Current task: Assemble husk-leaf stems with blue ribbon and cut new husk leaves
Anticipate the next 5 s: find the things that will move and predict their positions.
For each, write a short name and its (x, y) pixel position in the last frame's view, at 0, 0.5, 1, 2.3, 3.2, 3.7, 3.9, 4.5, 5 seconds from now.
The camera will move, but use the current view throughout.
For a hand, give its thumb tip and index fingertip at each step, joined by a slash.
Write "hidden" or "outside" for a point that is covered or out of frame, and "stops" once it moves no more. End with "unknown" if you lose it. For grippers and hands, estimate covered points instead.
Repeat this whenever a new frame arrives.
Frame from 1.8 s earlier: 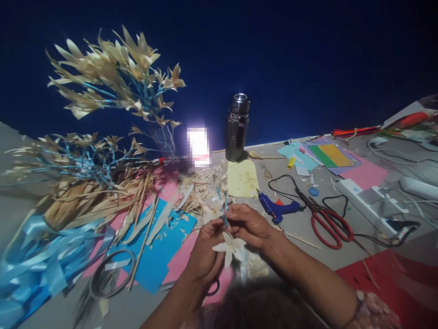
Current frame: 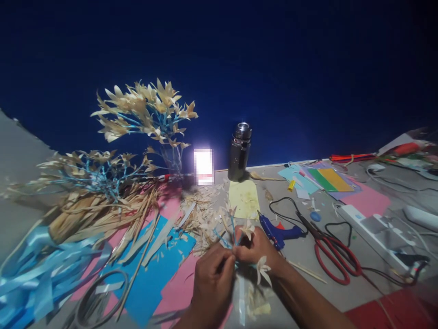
husk flower sprig with blue-wrapped stems: (236, 244) (224, 238) (225, 241) (233, 245) (237, 244) (238, 245) (240, 243) (240, 242) (237, 238)
left hand: (235, 256)/(240, 270) (225, 239)/(225, 250) (225, 238)/(221, 244) (233, 252)/(229, 260) (241, 259)/(234, 275) (234, 255)/(244, 273) (235, 257)/(240, 280) (232, 255)/(237, 269) (235, 253)/(231, 264)
right hand: (236, 252)/(241, 249) (231, 242)/(231, 242) (231, 247)/(233, 246) (234, 246)/(235, 242) (235, 241)/(238, 240) (239, 240)/(239, 238) (242, 238)/(241, 238) (242, 235)/(239, 233) (236, 232)/(241, 234)

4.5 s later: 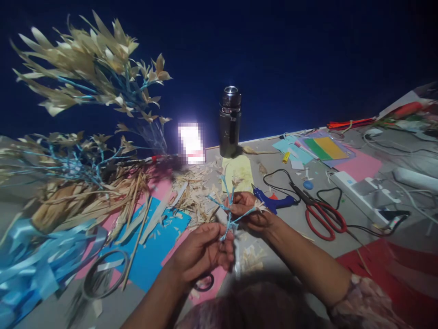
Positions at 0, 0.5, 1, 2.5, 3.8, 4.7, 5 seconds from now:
husk flower sprig with blue-wrapped stems: (230, 216) (228, 212) (230, 209) (218, 197) (224, 203) (217, 201) (222, 189)
left hand: (222, 228)/(228, 239) (226, 226)/(223, 235) (227, 228)/(221, 244) (221, 213)/(223, 224) (220, 195)/(213, 199) (219, 200)/(218, 207) (229, 207)/(220, 197)
right hand: (230, 209)/(229, 208) (225, 207)/(232, 208) (228, 206)/(232, 206) (221, 209)/(224, 207) (224, 201)/(225, 200) (215, 212)/(220, 210) (220, 200)/(225, 204)

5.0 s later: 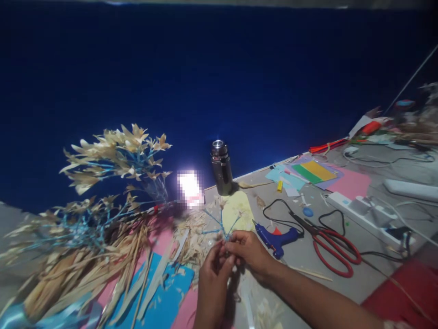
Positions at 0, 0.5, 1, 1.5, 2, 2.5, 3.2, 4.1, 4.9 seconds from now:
husk flower sprig with blue-wrapped stems: (224, 232) (245, 199) (240, 204) (246, 209) (241, 213) (237, 224) (238, 219) (236, 218) (235, 215)
right hand: (223, 246)/(229, 249) (243, 216)/(247, 222) (238, 224)/(243, 228) (240, 227)/(243, 229) (240, 234)/(243, 235) (236, 243)/(242, 242) (238, 237)/(241, 237) (237, 234)/(241, 237) (235, 233)/(236, 236)

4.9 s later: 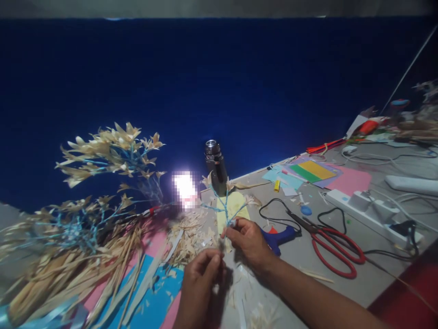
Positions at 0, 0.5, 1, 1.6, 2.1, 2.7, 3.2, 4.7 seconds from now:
husk flower sprig with blue-wrapped stems: (226, 212) (214, 223) (219, 227) (215, 231) (199, 250) (199, 242) (204, 242) (202, 251)
left hand: (220, 254)/(221, 262) (220, 258)/(219, 266) (221, 260)/(221, 272) (207, 250)/(203, 246) (202, 254)/(195, 260) (203, 248)/(200, 247) (205, 252)/(201, 249) (208, 254)/(202, 254)
right hand: (224, 229)/(227, 235) (211, 255)/(218, 253) (213, 246)/(221, 252) (211, 253)/(218, 262) (204, 280)/(216, 284) (204, 271)/(216, 277) (206, 274)/(216, 278) (209, 282)/(216, 288)

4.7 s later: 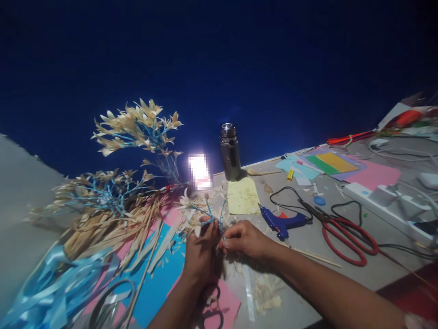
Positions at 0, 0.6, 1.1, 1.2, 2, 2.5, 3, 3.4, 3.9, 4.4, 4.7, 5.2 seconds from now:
husk flower sprig with blue-wrapped stems: (215, 222) (216, 218) (215, 218) (215, 218) (212, 214) (208, 210) (212, 213) (214, 217) (213, 215) (214, 214) (209, 215) (204, 213)
left hand: (220, 225)/(214, 226) (221, 221)/(217, 220) (221, 222)/(216, 219) (220, 221)/(216, 218) (221, 226)/(216, 224) (223, 226)/(220, 227) (226, 228)/(222, 234) (228, 230)/(225, 234) (229, 227)/(224, 234) (225, 227)/(221, 228) (223, 227)/(221, 227) (219, 225)/(218, 226)
right hand: (220, 247)/(226, 254) (222, 239)/(225, 246) (223, 243)/(227, 249) (223, 243)/(227, 250) (224, 242)/(222, 241) (219, 240)/(223, 240) (218, 241)/(223, 247) (223, 241)/(226, 246) (218, 242)/(223, 249) (220, 244)/(222, 248) (223, 245)/(223, 246) (220, 234)/(225, 241)

